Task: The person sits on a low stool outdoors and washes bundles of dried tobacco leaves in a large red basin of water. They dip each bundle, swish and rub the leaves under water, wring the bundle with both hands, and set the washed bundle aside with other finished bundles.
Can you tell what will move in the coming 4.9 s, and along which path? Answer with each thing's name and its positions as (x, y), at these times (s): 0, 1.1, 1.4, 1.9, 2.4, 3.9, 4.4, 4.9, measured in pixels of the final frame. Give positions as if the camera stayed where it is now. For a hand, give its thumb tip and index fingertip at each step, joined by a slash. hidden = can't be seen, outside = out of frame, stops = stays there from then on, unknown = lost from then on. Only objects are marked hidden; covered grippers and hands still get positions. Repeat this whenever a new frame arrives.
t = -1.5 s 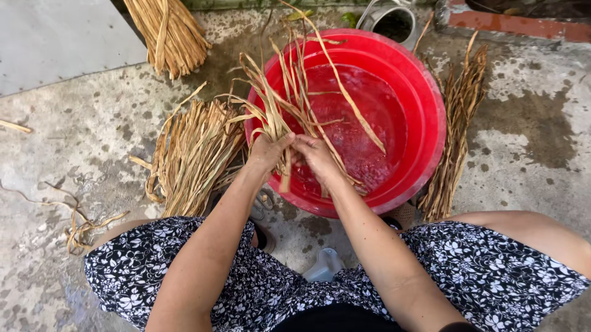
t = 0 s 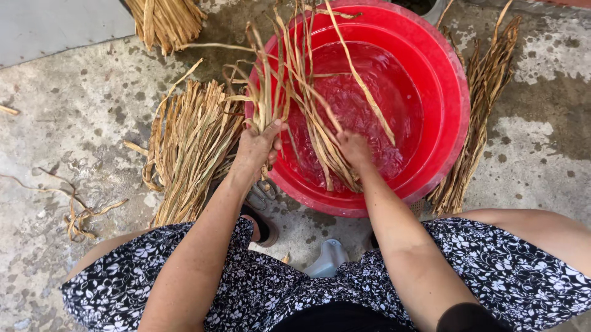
bundle of dried tobacco leaves: (266, 97) (252, 97) (243, 92) (283, 109) (263, 96) (256, 94) (257, 97) (268, 105)
left hand: (279, 122)/(285, 129) (272, 106)/(276, 104) (262, 90)/(267, 96) (302, 133)/(298, 128) (284, 114)/(285, 112) (279, 105)/(279, 97) (277, 108)/(278, 104) (288, 116)/(288, 118)
right hand: (338, 135)/(342, 135) (341, 117)/(335, 110) (349, 138)/(347, 137) (338, 110)/(334, 111) (318, 156)/(327, 149) (321, 165)/(323, 165) (334, 164)/(348, 154) (334, 150)/(340, 153)

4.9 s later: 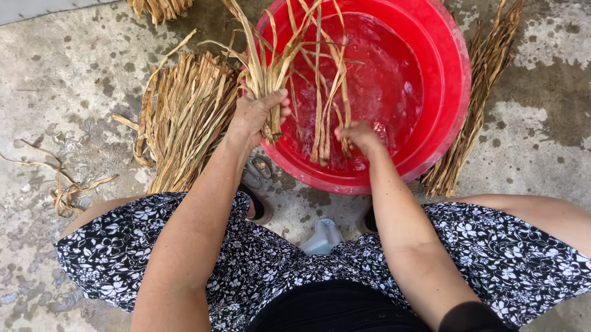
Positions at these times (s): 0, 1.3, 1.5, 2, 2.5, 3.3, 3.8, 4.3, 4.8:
bundle of dried tobacco leaves: (264, 78) (231, 62) (183, 48) (290, 84) (291, 84) (288, 97) (361, 67) (339, 97) (368, 95)
left hand: (285, 91)/(285, 94) (254, 74)/(250, 70) (213, 48)/(212, 47) (302, 102)/(306, 101) (278, 92)/(308, 106) (303, 112)/(308, 122) (284, 114)/(281, 108) (306, 138)/(299, 118) (373, 109)/(381, 80)
right hand: (330, 131)/(336, 135) (380, 112)/(374, 113) (399, 110)/(396, 110) (309, 94)/(300, 98) (289, 130)/(294, 96) (283, 141)/(278, 138) (375, 107)/(374, 104) (345, 161)/(345, 161) (383, 118)/(399, 108)

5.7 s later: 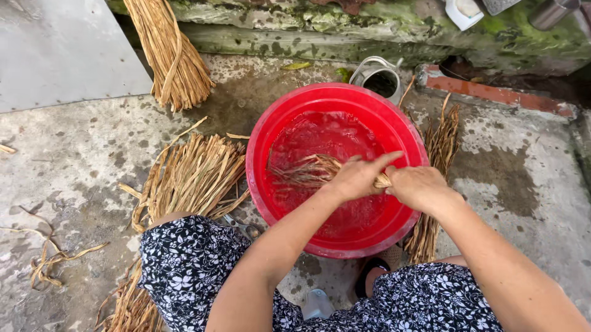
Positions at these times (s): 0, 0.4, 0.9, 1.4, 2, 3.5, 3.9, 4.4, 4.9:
bundle of dried tobacco leaves: (337, 171) (363, 173) (347, 158) (378, 168) (372, 166) (330, 159) (411, 136) (429, 91) (505, 175)
left hand: (387, 200)/(400, 156) (306, 171)/(305, 161) (381, 201)/(399, 141) (289, 172)/(292, 161) (390, 191)/(400, 151) (273, 175)/(264, 164) (270, 172)/(264, 161) (266, 172)/(261, 161) (255, 175)/(249, 168)
right hand: (383, 189)/(392, 182) (420, 198)/(425, 189) (394, 179)/(397, 179) (449, 187)/(457, 190) (395, 189)/(407, 178) (352, 229)/(354, 229) (468, 139)/(468, 142) (543, 93)/(537, 98) (505, 151)/(502, 155)

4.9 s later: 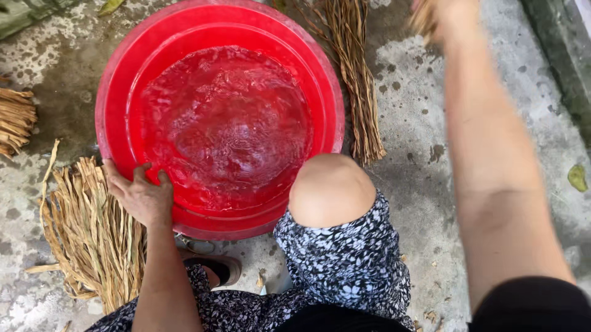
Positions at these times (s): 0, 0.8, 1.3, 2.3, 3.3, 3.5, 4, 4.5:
bundle of dried tobacco leaves: (423, 17) (358, 63) hidden hidden hidden hidden hidden hidden
bundle of dried tobacco leaves: hidden hidden hidden (142, 253) (100, 275) (68, 305) outside outside
left hand: (159, 173)/(147, 171) (162, 172)/(151, 167) (177, 163)/(159, 156) (144, 251)/(139, 251) (109, 255)/(85, 259) (85, 275)/(63, 275) outside outside
right hand: outside (355, 134)/(371, 123) (351, 44)/(344, 27) (284, 146)/(265, 122) (254, 170)/(231, 147) (247, 172)/(221, 150) (240, 170)/(215, 149) (242, 172)/(218, 150)

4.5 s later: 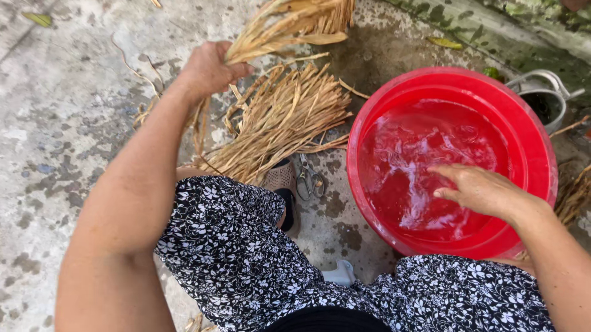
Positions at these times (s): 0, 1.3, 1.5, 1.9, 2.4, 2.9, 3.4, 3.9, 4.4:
bundle of dried tobacco leaves: (231, 57) (266, 126) (262, 100) (283, 59) (400, 33) (456, 142) (430, 153) (423, 123) (410, 118)
left hand: (255, 74)/(250, 64) (280, 132)/(275, 130) (276, 111)/(273, 106) (288, 85)/(280, 60) (473, 92)/(479, 81) (406, 154)/(408, 141) (412, 179)/(405, 182) (382, 155)/(391, 151) (388, 141)/(399, 152)
right hand: (436, 194)/(431, 167) (449, 202)/(447, 179) (450, 201)/(447, 175) (449, 181)/(448, 141) (433, 131)/(458, 102) (463, 184)/(468, 191) (402, 184)/(395, 188) (393, 156)/(406, 153) (386, 158)/(377, 167)

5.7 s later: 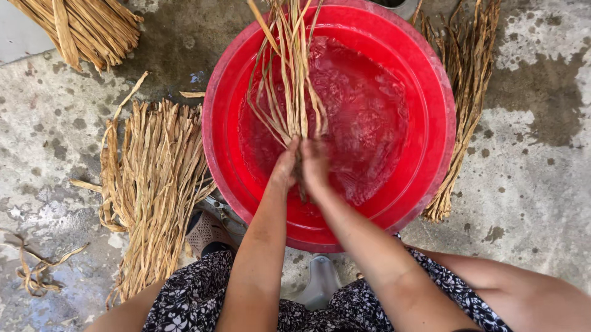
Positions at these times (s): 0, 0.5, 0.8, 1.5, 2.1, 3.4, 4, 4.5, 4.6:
bundle of dried tobacco leaves: (295, 101) (297, 104) (299, 104) (306, 114) (328, 134) (276, 134) (325, 151) (295, 152) (292, 161)
left hand: (297, 132)/(304, 143) (298, 133)/(309, 132) (302, 136)/(316, 139) (314, 137)/(313, 143) (313, 137)/(310, 150) (265, 127)/(284, 117) (338, 171)/(330, 162) (269, 115)/(295, 116) (267, 118)/(292, 116)
right hand: (306, 140)/(299, 140) (300, 138)/(295, 148) (300, 134)/(289, 141) (314, 129)/(317, 135) (314, 137)/(322, 135) (281, 130)/(286, 121) (304, 120)/(311, 114) (277, 134)/(276, 143) (275, 133)/(275, 137)

